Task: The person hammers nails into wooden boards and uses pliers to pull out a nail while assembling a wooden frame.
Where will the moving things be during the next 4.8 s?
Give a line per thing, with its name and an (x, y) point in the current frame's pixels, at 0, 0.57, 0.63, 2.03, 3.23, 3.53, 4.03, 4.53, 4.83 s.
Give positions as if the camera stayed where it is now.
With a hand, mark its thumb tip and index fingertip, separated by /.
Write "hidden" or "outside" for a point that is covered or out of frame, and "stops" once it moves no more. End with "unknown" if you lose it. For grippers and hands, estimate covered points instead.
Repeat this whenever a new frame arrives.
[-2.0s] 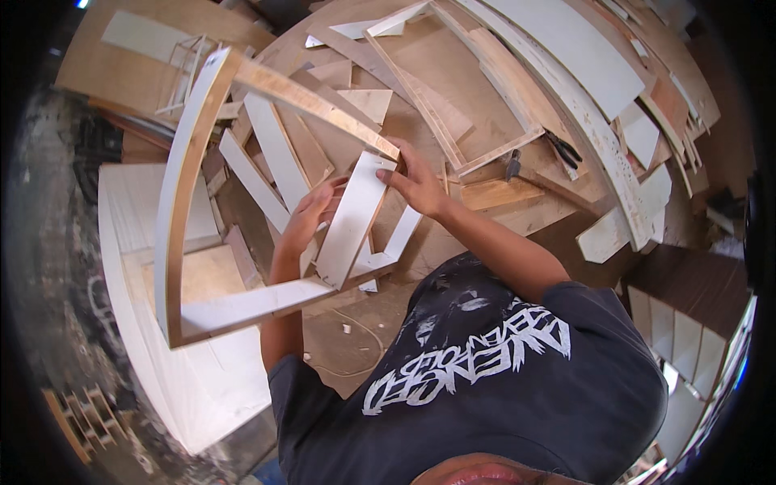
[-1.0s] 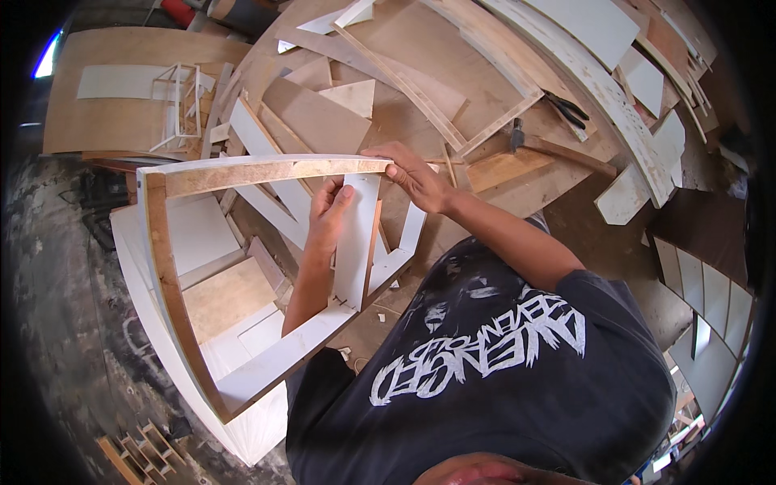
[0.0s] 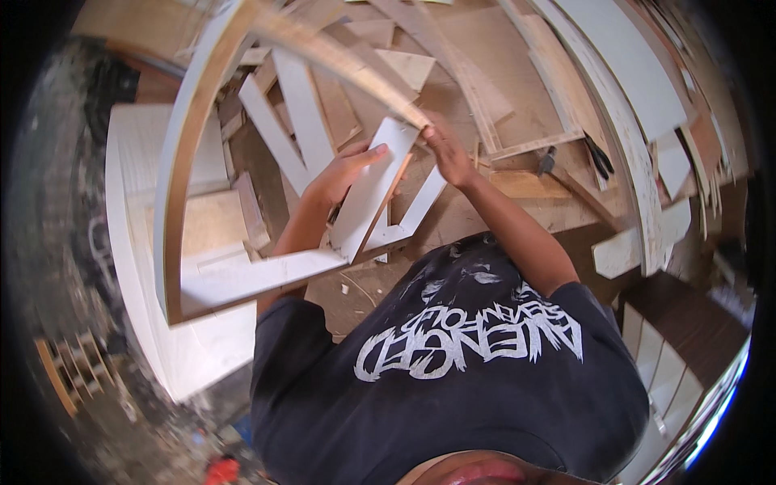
white-faced rectangular wooden frame: (291, 176) (298, 175) (305, 168) (306, 165) (315, 148) (319, 146) (325, 130) (325, 145) (342, 152)
short white laminated board with nails: (375, 188) (375, 183) (382, 185) (378, 197) (371, 186) (347, 195) (442, 215) (487, 158) (490, 140)
left hand: (382, 145)/(394, 154) (372, 191)/(375, 181) (377, 192)/(380, 180) (394, 207)/(380, 154) (321, 259)/(337, 215) (336, 252)/(347, 222) (302, 219)/(329, 204) (298, 183)/(293, 179) (316, 185)/(315, 192)
right hand: (425, 128)/(412, 114) (413, 148)/(418, 101) (415, 143)/(410, 101) (412, 154)/(407, 123) (355, 189)/(350, 187) (346, 178)/(326, 191) (445, 237)/(422, 236) (491, 145)/(452, 156) (498, 119)/(462, 130)

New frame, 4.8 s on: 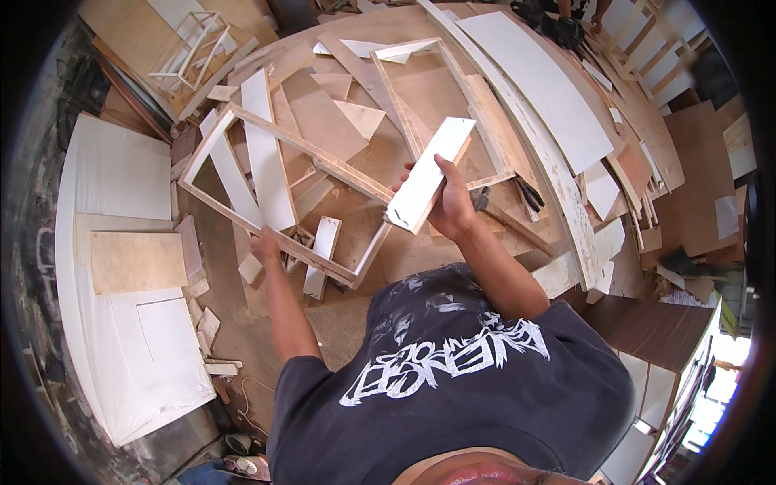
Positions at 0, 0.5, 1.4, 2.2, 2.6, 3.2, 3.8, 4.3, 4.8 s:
white-faced rectangular wooden frame: (291, 196) (311, 203) stops
short white laminated board with nails: (430, 175) (429, 193) (434, 237) (480, 207) (472, 207) (454, 226) (465, 242) (467, 249) (455, 254)
black-handled pliers: (527, 192) (527, 192) (521, 185) (544, 231) (527, 220) (530, 213) (527, 215) (538, 219) (526, 210)
left hand: (265, 225)/(262, 234) (309, 226)/(293, 223) (427, 221)/(426, 197) (500, 231)/(471, 188) (495, 228)/(456, 175) (468, 246)/(456, 203) (488, 264)/(468, 225) (492, 269)/(468, 233) (484, 271)/(457, 229)
right hand: (439, 156)/(406, 168) (449, 172)/(416, 175) (517, 195)/(529, 189) (533, 246)/(514, 237) (523, 235)/(504, 240) (542, 241)/(530, 248) (531, 239)/(528, 231) (537, 241)/(526, 235) (522, 227)/(519, 212)

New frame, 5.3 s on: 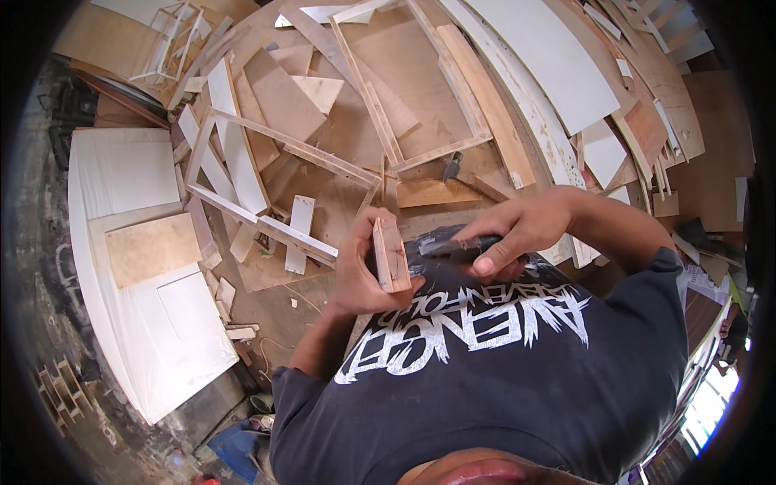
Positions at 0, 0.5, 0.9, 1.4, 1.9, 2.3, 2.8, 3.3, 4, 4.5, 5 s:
short white laminated board with nails: (389, 255) (378, 234) (395, 243) (407, 237) (406, 238) (382, 207) (382, 190) (385, 178) (375, 197) (399, 215) (425, 267)
black-handled pliers: (461, 247) (451, 230) (445, 227) (448, 230) (439, 231) (418, 211) (410, 199) (416, 198) (432, 227) (466, 257) (486, 285)
left hand: (421, 281)/(396, 227) (434, 255)/(362, 195) (447, 263)/(371, 199) (438, 255)/(378, 208) (400, 260)/(398, 217) (335, 242)/(374, 185) (331, 198)/(375, 171) (347, 177)/(378, 157) (394, 226)/(368, 161) (387, 250)/(406, 165) (443, 313)/(404, 215)
right hand: (476, 271)/(476, 278) (468, 267)/(443, 254) (465, 262)/(447, 246) (470, 273)/(443, 257) (454, 270)/(429, 245) (423, 247)/(412, 227) (411, 240)/(394, 212) (413, 234)/(403, 212) (441, 261)/(417, 232) (498, 287)/(459, 272) (529, 306)/(486, 305)

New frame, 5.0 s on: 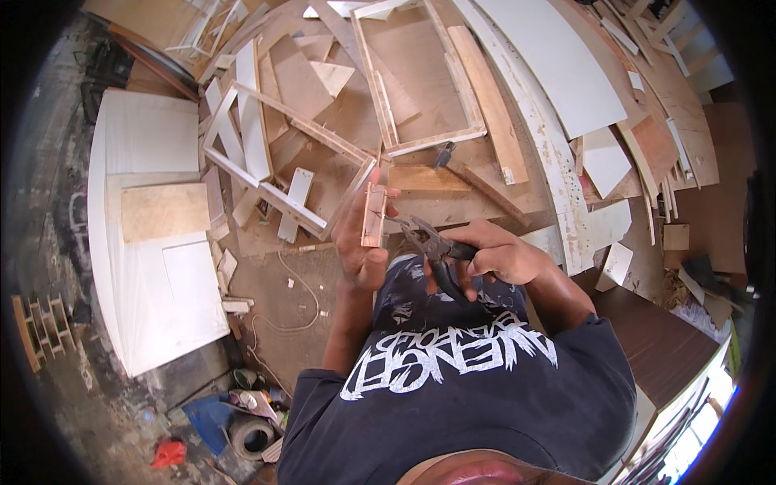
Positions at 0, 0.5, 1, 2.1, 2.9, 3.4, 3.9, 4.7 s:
short white laminated board with nails: (375, 216) (362, 240) (328, 244) (317, 167) (351, 166) (371, 173) (375, 167) (369, 158)
black-handled pliers: (436, 247) (416, 281) (358, 284) (385, 205) (388, 158) (398, 154) (401, 157) (389, 151)
left hand: (377, 255)/(368, 173) (380, 270)/(376, 196) (343, 262)/(347, 212) (326, 157)/(325, 126) (338, 152)/(374, 117) (344, 153)/(377, 148) (352, 141)/(374, 143) (345, 129)/(362, 145)
right hand: (481, 276)/(437, 270) (467, 311)/(416, 306) (390, 320)/(372, 312) (366, 234)/(364, 223) (391, 180)/(392, 182) (399, 174)/(407, 180) (402, 185)/(411, 176) (390, 178)/(401, 166)

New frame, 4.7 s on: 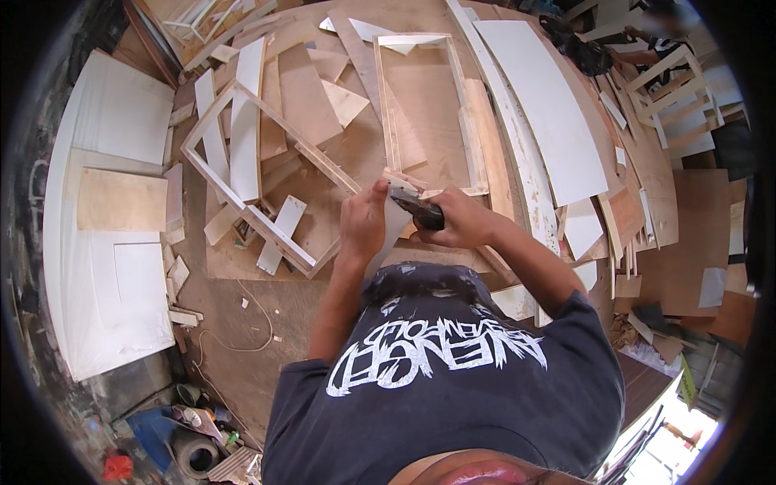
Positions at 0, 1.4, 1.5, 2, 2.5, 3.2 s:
short white laminated board with nails: (395, 212) (399, 223) (395, 222) (406, 248) (420, 268) (420, 259)
black-handled pliers: (420, 210) (439, 270) (436, 272) (424, 273) (438, 285) (440, 273)
left hand: (381, 179)/(385, 194) (409, 262)/(406, 203) (403, 261)/(406, 204) (385, 255)/(424, 230) (401, 242)/(425, 239) (394, 228)/(413, 233)
right hand: (417, 238)/(428, 227) (439, 286)/(419, 305) (437, 288)/(415, 305) (404, 299)/(404, 293) (422, 303)/(433, 295) (432, 298)/(431, 284)

